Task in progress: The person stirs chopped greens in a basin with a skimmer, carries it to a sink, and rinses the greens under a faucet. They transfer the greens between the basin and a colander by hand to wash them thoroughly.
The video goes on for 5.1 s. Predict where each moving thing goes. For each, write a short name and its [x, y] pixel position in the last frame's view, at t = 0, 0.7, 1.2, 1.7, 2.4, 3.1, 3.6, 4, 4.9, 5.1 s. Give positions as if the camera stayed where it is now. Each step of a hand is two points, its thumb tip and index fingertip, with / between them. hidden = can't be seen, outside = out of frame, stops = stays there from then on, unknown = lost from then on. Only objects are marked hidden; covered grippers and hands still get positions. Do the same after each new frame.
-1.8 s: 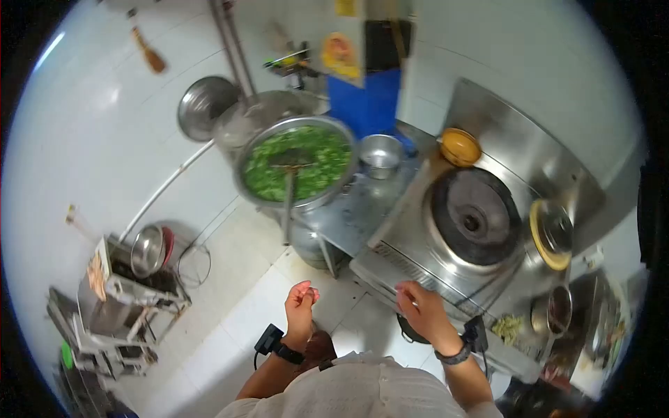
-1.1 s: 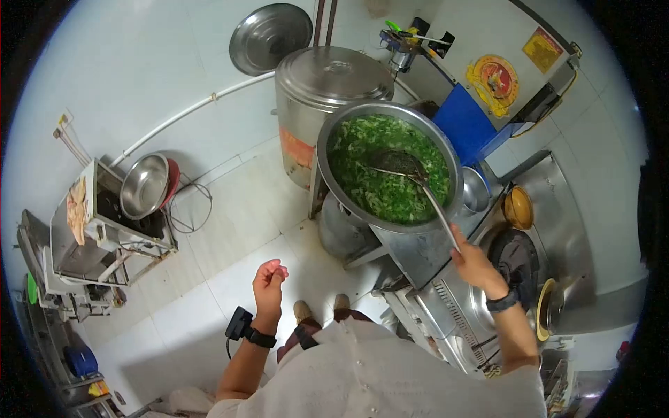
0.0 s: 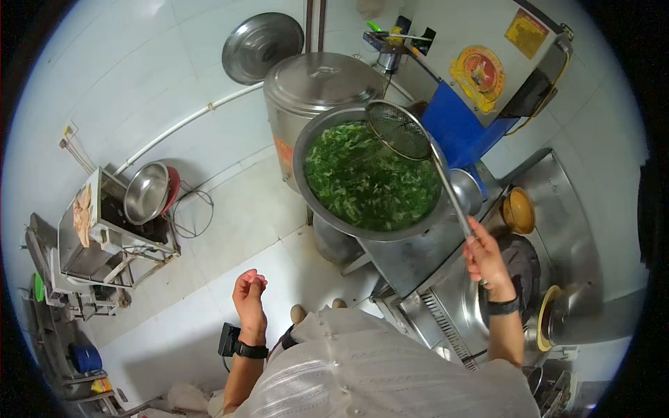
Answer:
long-handled metal mesh skimmer: [436, 161] [412, 196] [419, 196] [445, 206] [457, 219] stops
left hand: [256, 278]/[255, 273] [265, 278]/[265, 273] [277, 276]/[276, 271] [289, 270]/[290, 266] [278, 286]/[279, 281] [128, 367]/[128, 360] [108, 397]/[106, 397] [81, 387]/[80, 388] unknown
right hand: [468, 241]/[467, 221] [421, 271]/[432, 252] [429, 264]/[415, 259] [443, 278]/[430, 270] [455, 262]/[438, 258] [193, 285]/[193, 287] [95, 302]/[95, 304] [53, 332]/[54, 333] [43, 292]/[45, 293] [44, 288]/[46, 289]

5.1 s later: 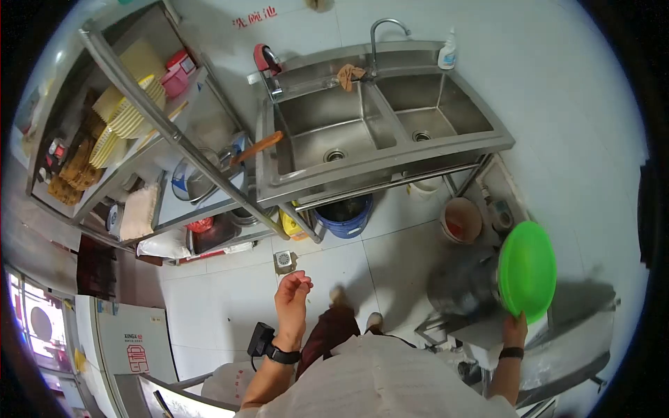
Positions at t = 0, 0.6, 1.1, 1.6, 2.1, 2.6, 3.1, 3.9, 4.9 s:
green plastic colander: [527, 272] [543, 168] [325, 124] hidden hidden hidden hidden hidden hidden
left hand: [306, 284]/[304, 275] [282, 135]/[278, 129] [283, 138]/[275, 129] [243, 249]/[238, 247] outside outside unknown
right hand: [521, 312]/[516, 309] [547, 224]/[543, 220] [349, 118]/[351, 118] [293, 120]/[293, 117] [203, 405]/[204, 405] unknown

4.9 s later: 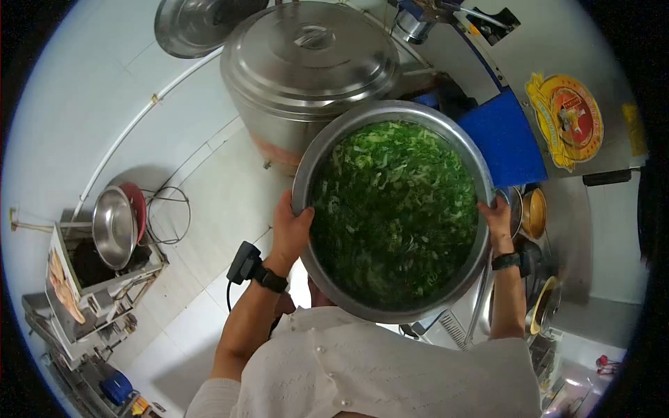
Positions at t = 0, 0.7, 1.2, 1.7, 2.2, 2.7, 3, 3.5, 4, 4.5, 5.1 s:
large steel basin of chopped greens: [393, 211] [401, 262] [464, 254] [525, 216] [561, 320] [585, 347] [597, 357] hidden hidden hidden hidden
left hand: [309, 211]/[303, 199] [352, 321]/[342, 319] [465, 335]/[459, 342] [560, 302]/[557, 314] [553, 402]/[545, 413] outside unknown
right hand: [480, 202]/[485, 203] [453, 177]/[454, 168] [464, 140]/[456, 129] [485, 93]/[476, 82] [578, 143]/[559, 112] [623, 160]/[619, 138] unknown

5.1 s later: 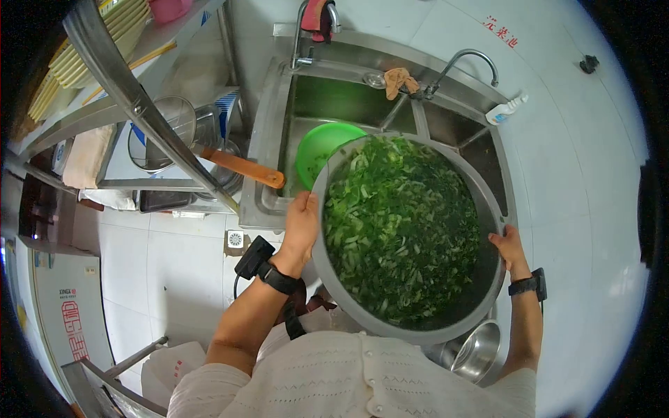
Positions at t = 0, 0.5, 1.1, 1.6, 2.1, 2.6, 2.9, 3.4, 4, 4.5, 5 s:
right hand: [491, 237]/[498, 236] [495, 234]/[498, 229] [493, 236]/[499, 231] [496, 234]/[499, 227] [496, 239]/[500, 231] [498, 236]/[501, 230] [499, 235]/[500, 229] [499, 234]/[502, 225] stops

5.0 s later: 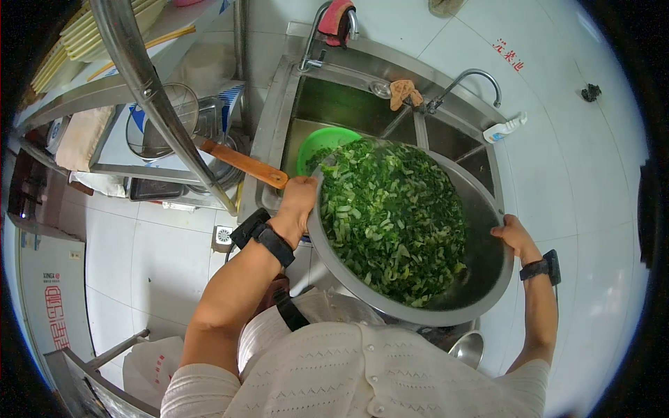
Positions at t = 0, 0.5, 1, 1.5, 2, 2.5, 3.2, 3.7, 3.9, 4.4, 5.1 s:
large steel basin of chopped greens: [410, 233] [413, 236] [412, 235] [414, 237] [414, 235] [418, 234] [419, 224] [420, 219] [420, 217] stops
left hand: [316, 176]/[321, 181] [315, 183]/[322, 186] [317, 182]/[326, 188] [316, 183]/[324, 190] [320, 185]/[328, 188] [314, 192]/[321, 194] [314, 184]/[322, 188] [314, 182]/[321, 185] [312, 182]/[321, 184] [310, 183]/[319, 186] [319, 199]/[324, 200]
right hand: [492, 231]/[495, 226] [495, 231]/[499, 225] [498, 229]/[502, 221] [500, 229]/[505, 222] [502, 223]/[506, 214] [506, 216]/[508, 209] [509, 202]/[510, 195] [510, 194]/[510, 185] [509, 192]/[510, 182] [509, 184]/[509, 175] [510, 177]/[513, 170]

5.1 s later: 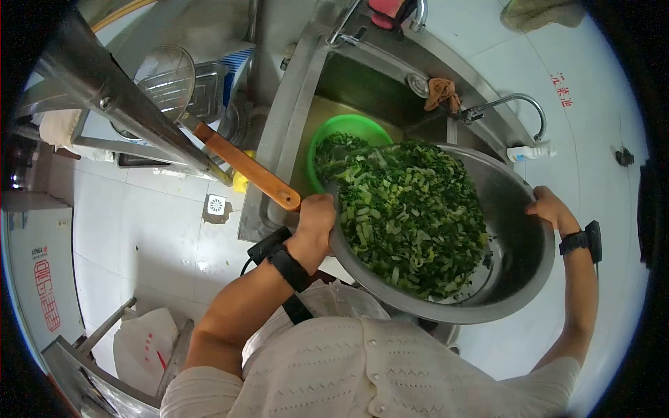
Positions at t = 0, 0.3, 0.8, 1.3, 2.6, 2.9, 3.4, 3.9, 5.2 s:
large steel basin of chopped greens: [440, 232] [438, 236] [439, 235] [439, 236] [437, 235] [438, 236] [426, 232] [422, 225] [434, 209]
left hand: [338, 201]/[343, 203] [329, 201]/[337, 203] [329, 201]/[338, 204] [331, 207]/[337, 206] [327, 202]/[338, 205] [339, 212]/[344, 214] [361, 228]/[358, 226] [359, 236]/[353, 228] [365, 168]/[371, 142]
right hand: [529, 211]/[533, 202] [532, 216]/[536, 206] [533, 212]/[537, 199] [535, 210]/[538, 197] [533, 207]/[537, 194] [522, 208]/[527, 203] [493, 233]/[499, 225] [490, 226]/[497, 229] [448, 148]/[460, 127]

